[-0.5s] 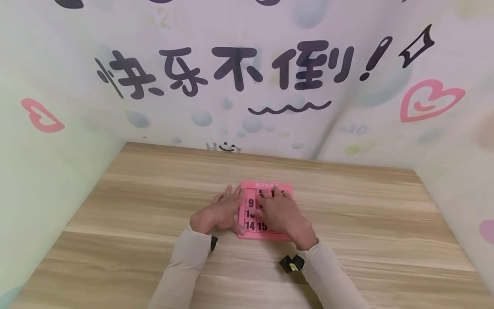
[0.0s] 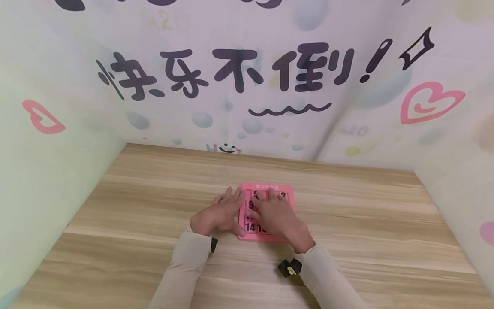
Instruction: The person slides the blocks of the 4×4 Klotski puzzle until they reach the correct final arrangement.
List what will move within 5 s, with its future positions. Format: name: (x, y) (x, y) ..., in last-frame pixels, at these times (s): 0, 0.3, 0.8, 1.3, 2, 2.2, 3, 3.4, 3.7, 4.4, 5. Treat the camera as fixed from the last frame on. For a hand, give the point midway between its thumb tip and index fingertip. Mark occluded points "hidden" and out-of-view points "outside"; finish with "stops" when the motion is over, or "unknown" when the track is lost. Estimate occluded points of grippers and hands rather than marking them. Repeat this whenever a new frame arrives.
pink number 1 tile: (273, 195) (273, 195) (273, 195) (273, 195) (269, 195) (267, 195) (262, 196) stops
right hand: (248, 205) (245, 205) (250, 203) (269, 204) (264, 205) (264, 203) (257, 205) (266, 205) (276, 208) (280, 211) (274, 211)

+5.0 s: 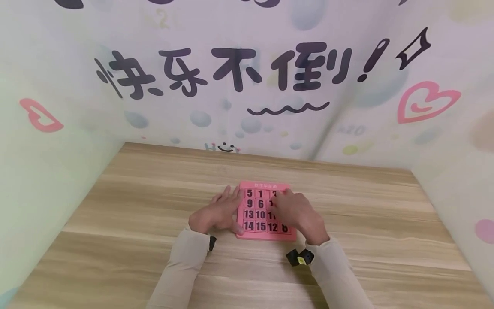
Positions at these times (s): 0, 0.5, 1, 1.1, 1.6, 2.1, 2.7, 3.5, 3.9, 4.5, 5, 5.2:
right hand: (273, 209) (269, 209) (277, 211) (279, 212) (284, 216) (281, 212) (280, 208) (280, 202) (281, 200) (283, 198) (284, 197) (286, 195)

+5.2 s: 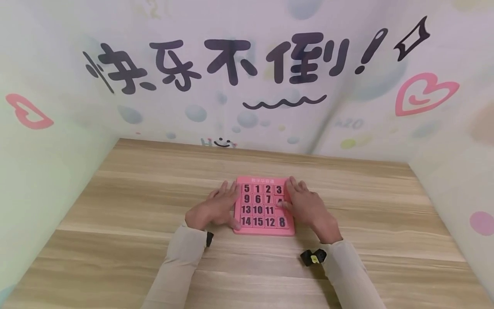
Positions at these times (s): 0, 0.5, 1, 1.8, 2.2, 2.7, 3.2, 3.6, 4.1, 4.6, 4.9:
pink number 8 tile: (282, 222) (282, 222) (282, 221) (282, 215) (281, 212) stops
pink number 12 tile: (270, 222) (270, 222) (270, 222) (270, 222) (270, 222) (270, 222) (270, 222) (275, 223) (281, 223) hidden hidden
right hand: (283, 191) (284, 188) (279, 212) (285, 233) (282, 222) (278, 222) (277, 232) (281, 236) (289, 236) (265, 224) (261, 229)

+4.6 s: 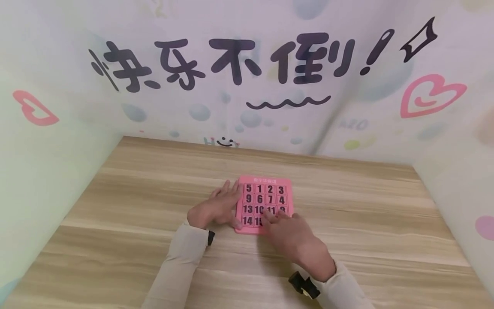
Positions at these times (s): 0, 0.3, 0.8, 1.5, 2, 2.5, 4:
right hand: (267, 224) (262, 229) (262, 232) (265, 236) (249, 229) (248, 231) (243, 223)

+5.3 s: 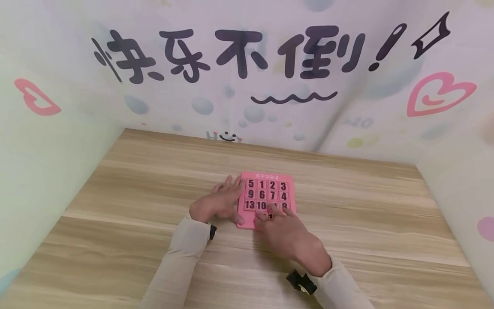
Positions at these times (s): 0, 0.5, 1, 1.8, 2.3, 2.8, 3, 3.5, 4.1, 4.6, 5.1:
pink number 13 tile: (250, 204) (250, 206) (250, 210) (249, 216) stops
pink number 9 tile: (251, 194) (251, 194) (251, 194) (251, 194) (251, 194) (250, 194) (251, 195) (250, 198) (250, 205) stops
right hand: (257, 226) (246, 216) (247, 219) (245, 226) (245, 225) (248, 206) (246, 204) (245, 207) (245, 213) (246, 201) (244, 197)

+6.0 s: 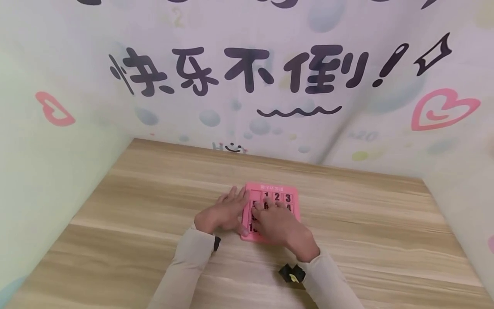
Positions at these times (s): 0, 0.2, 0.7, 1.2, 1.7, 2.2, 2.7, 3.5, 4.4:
pink number 1 tile: (266, 196) (266, 196) (266, 196) (260, 196) (257, 195) stops
pink number 2 tile: (277, 197) (277, 197) (277, 197) (277, 197) (277, 197) (277, 196) (271, 196) (267, 196) (266, 196)
right hand: (250, 215) (254, 212) (259, 208) (253, 207) (253, 206) (271, 210) (265, 208) (260, 207) (283, 209)

